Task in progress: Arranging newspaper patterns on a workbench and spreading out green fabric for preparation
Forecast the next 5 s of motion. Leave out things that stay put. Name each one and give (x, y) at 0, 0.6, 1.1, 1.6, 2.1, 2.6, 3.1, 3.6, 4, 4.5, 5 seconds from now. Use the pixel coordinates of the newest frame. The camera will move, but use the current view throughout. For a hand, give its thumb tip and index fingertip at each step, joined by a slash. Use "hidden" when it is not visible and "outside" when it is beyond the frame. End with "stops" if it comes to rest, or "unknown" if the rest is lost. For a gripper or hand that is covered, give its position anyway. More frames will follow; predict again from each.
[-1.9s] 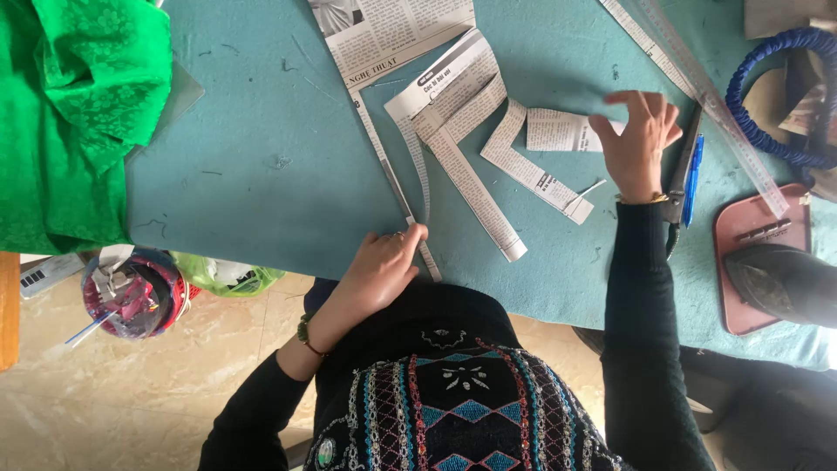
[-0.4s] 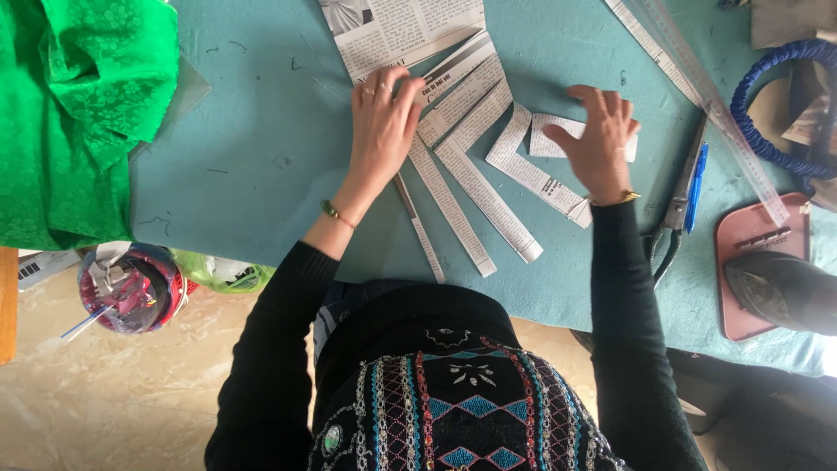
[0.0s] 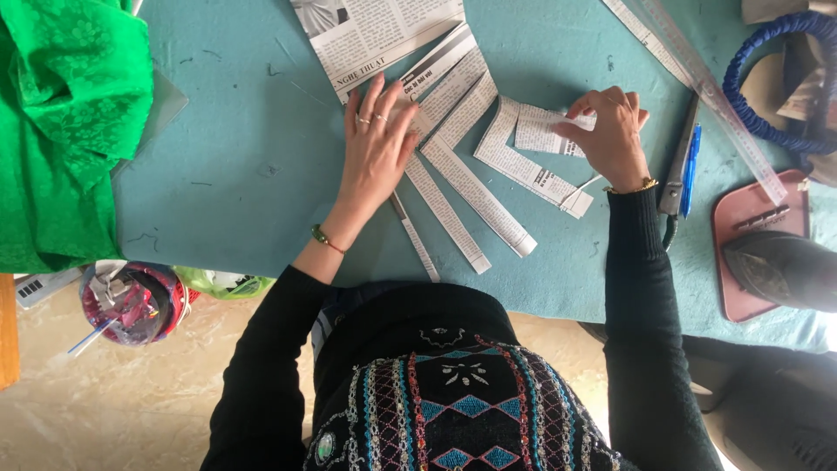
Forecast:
left hand: (421, 131)/(418, 109) (457, 144)/(446, 131) (481, 154)/(475, 139) (473, 145)/(472, 123) (469, 142)/(459, 97) (505, 166)/(510, 115) (447, 127)/(447, 107) (432, 153)/(434, 128) (431, 154)/(438, 127) (428, 154)/(430, 136) (448, 147)/(445, 133)
right hand: (555, 127)/(571, 121) (566, 111)/(580, 100) (565, 148)/(559, 128) (555, 165)/(558, 142) (539, 176)/(552, 158) (586, 115)/(595, 109) (508, 210)/(518, 184) (505, 241)/(513, 201) (505, 243)/(507, 205) (523, 237)/(522, 207) (531, 235)/(537, 199)

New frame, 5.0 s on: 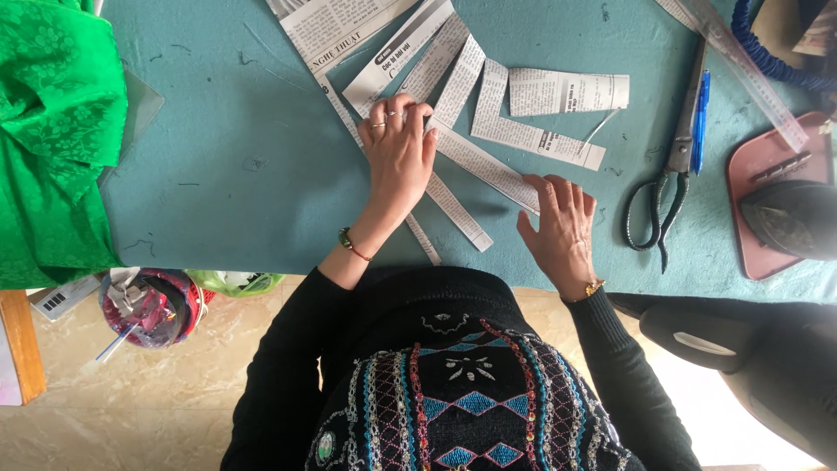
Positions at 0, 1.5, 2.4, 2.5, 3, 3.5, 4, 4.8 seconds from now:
slashed newspaper pattern: (438, 81) (416, 97) (429, 87) stops
thin paper scrap: (596, 130) (596, 130) (596, 130) (596, 130) (596, 130) (596, 130) (596, 130) (636, 146)
left hand: (433, 131)/(428, 116) (376, 79)/(368, 42) (461, 98)/(456, 40) (468, 97)/(479, 40) (469, 105)/(480, 48) (473, 118)/(495, 73) stops
right hand: (527, 215)/(529, 178) (410, 70)/(399, 85) (498, 88)/(495, 63) (500, 98)/(503, 73) (544, 95)/(556, 72) (512, 82)/(532, 71) (494, 109)/(509, 86) (635, 141)/(640, 141)

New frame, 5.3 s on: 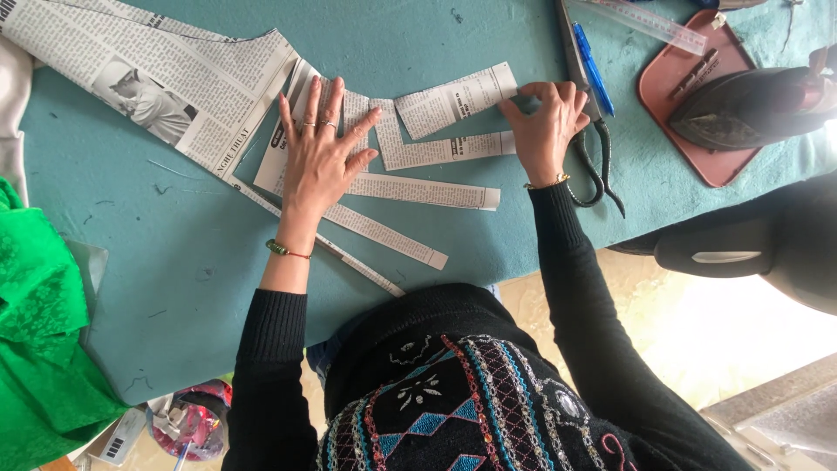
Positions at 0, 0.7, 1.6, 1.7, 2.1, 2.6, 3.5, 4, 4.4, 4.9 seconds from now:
left hand: (380, 150)/(381, 105) (380, 152)/(380, 106) (379, 151)/(379, 105) (379, 152)/(378, 105) (378, 151)/(378, 106) (445, 203)/(444, 161) (467, 204)/(471, 186) stops
right hand: (501, 105)/(521, 95) (511, 90)/(527, 84) (519, 89)/(517, 88) (523, 91)/(520, 90) (527, 96)/(531, 84) (519, 200)/(506, 183) (506, 217)/(511, 205) (502, 221)/(505, 210) (498, 219)/(502, 213) (483, 218)/(497, 198)

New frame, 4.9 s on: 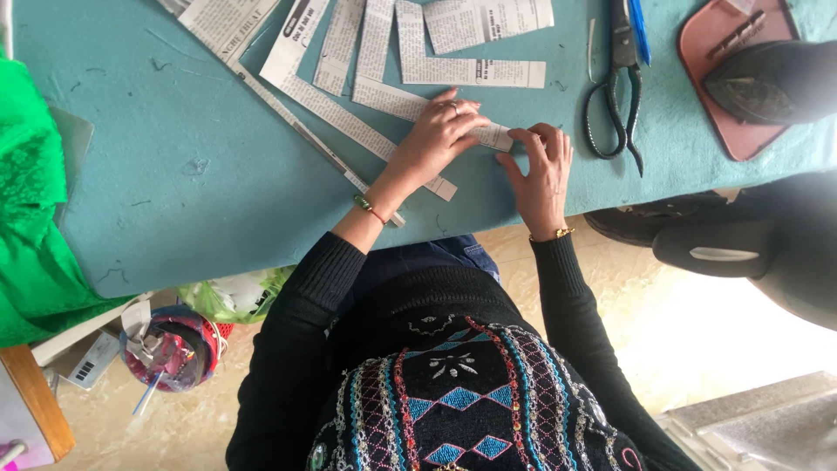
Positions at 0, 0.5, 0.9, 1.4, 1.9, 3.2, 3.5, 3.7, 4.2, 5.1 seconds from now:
slashed newspaper pattern: (356, 55) (358, 51) (358, 45) (348, 34) stops
left hand: (483, 141)/(489, 121) (483, 163)/(485, 150) (336, 161)/(297, 119) (268, 96)/(220, 44) outside outside stops
right hand: (496, 153)/(514, 132) (502, 149)/(511, 132) (505, 149)/(514, 133) (520, 144)/(529, 134) (531, 146)/(544, 141) (554, 140)/(564, 144) (551, 140)/(559, 142) (553, 142)/(560, 141) (554, 140)/(565, 146) (557, 146)/(566, 147)

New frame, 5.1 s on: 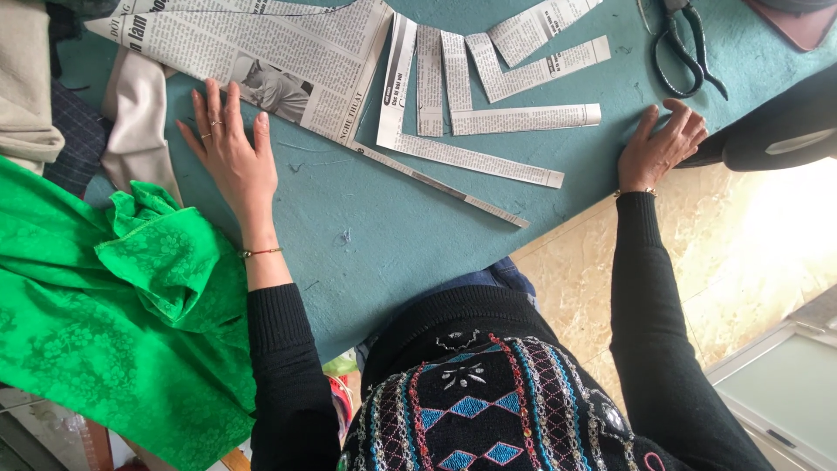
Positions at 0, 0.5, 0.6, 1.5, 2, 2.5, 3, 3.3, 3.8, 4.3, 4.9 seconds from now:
left hand: (263, 113)/(234, 83) (263, 112)/(234, 83) (264, 112)/(234, 83) (263, 115)/(234, 84) (262, 114)/(226, 84) (259, 112)/(207, 84) (257, 112)/(204, 85) (255, 111)/(202, 87) (241, 116)/(200, 96) (498, 106)/(479, 58) (564, 82)/(519, 51)
right hand: (655, 106)/(664, 103) (656, 107)/(664, 104) (657, 107)/(665, 105) (654, 107)/(662, 106) (653, 108)/(660, 107) (649, 106)/(660, 106) (653, 108)/(660, 106) (653, 108)/(661, 106) (650, 106)/(661, 103) (665, 73)/(677, 49) (626, 7)/outside

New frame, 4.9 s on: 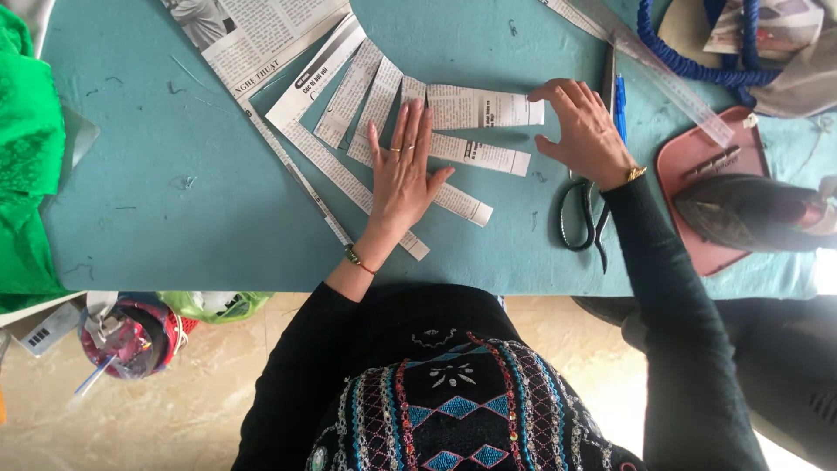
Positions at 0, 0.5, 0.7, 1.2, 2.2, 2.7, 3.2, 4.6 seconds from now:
left hand: (458, 165)/(429, 111) (456, 167)/(430, 112) (456, 166)/(430, 113) (457, 167)/(432, 112) (430, 131)/(388, 79) (428, 132)/(399, 82) (417, 128)/(401, 84) (418, 130)/(402, 85)
right hand: (543, 135)/(532, 99) (536, 129)/(524, 90) (537, 119)/(525, 87) (548, 113)/(530, 82) (435, 137)/(433, 92) (453, 128)/(453, 89) (446, 127)/(445, 87) (544, 118)/(529, 97)

